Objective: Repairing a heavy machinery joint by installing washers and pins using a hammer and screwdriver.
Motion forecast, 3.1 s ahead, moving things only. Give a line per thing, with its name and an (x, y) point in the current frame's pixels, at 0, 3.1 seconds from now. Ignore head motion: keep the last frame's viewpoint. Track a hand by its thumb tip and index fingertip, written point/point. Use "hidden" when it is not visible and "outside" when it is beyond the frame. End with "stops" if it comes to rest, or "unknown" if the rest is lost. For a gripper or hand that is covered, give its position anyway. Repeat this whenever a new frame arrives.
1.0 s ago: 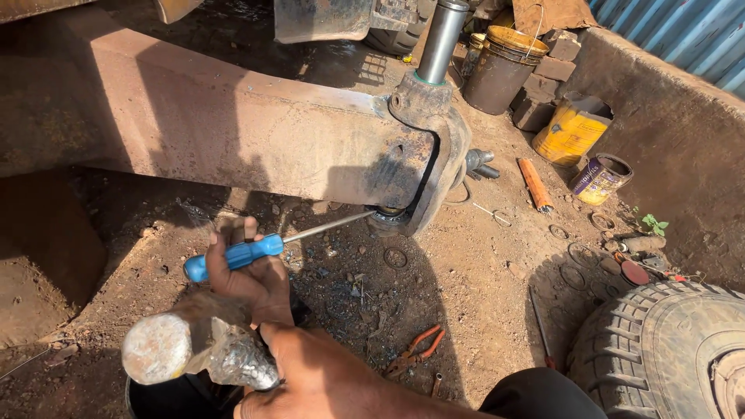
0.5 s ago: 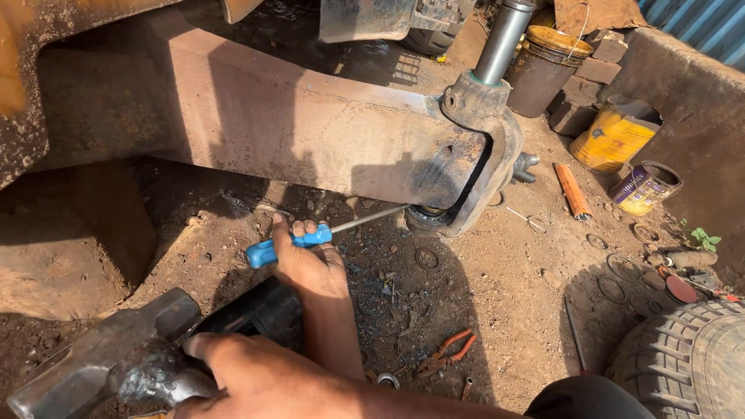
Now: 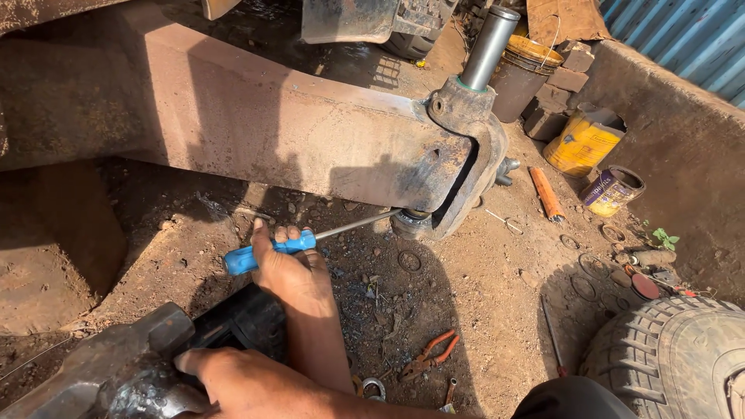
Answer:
blue-handled screwdriver: (306, 240) (303, 222)
left hand: (256, 225)/(265, 231) (264, 202)/(267, 206)

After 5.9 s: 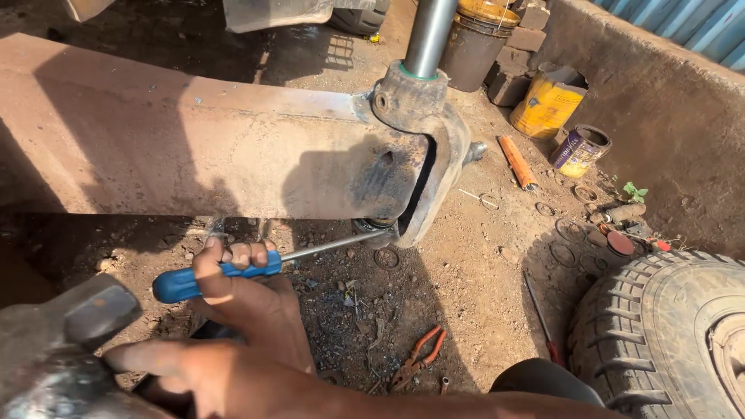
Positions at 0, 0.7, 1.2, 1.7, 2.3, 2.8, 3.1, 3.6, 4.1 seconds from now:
blue-handled screwdriver: (272, 262) (301, 271) (332, 280) (336, 279) (398, 287) (435, 296) (434, 295) (296, 283) (389, 314)
steel-handled sledgehammer: hidden (344, 406) outside outside outside (528, 403) (551, 402) (566, 389) (580, 330)
left hand: (213, 244)/(215, 249) (315, 256)/(310, 267) (367, 270)/(363, 279) (365, 271)/(362, 283) (425, 284)/(411, 295) (473, 307)/(447, 307) (451, 306)/(445, 306) (307, 270)/(306, 277) (396, 227)/(349, 207)

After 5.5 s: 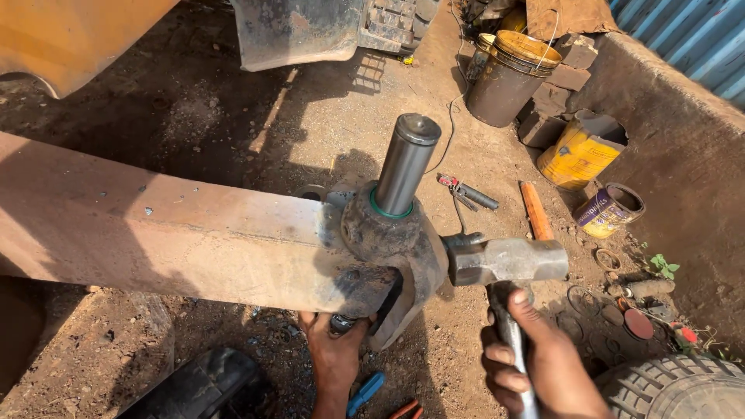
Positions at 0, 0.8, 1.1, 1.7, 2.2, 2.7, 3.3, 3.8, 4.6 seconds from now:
steel-handled sledgehammer: (508, 308) (530, 132) outside outside outside (588, 154) (519, 145) (518, 172) (522, 149)
left hand: (372, 326)/(348, 305) (365, 329)/(343, 308) (363, 330)/(345, 319) (358, 345)/(332, 321) (357, 336)/(349, 328) (365, 325)/(341, 301) (360, 332)/(347, 300) (371, 342)/(358, 318) (371, 331)/(329, 287)
right hand: (524, 287)/(506, 333) (486, 85)/(506, 152) outside unknown

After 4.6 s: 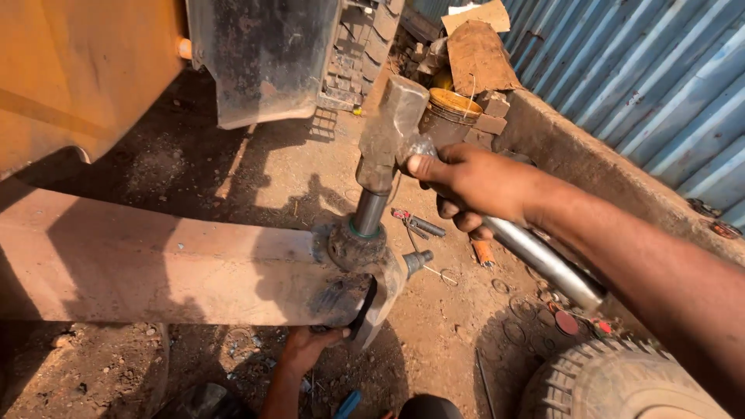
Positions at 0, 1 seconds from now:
steel-handled sledgehammer: (442, 186) (460, 269)
left hand: (349, 340)/(309, 308) (303, 345)/(309, 335)
right hand: (403, 172)/(424, 198) (448, 257)/(440, 266)

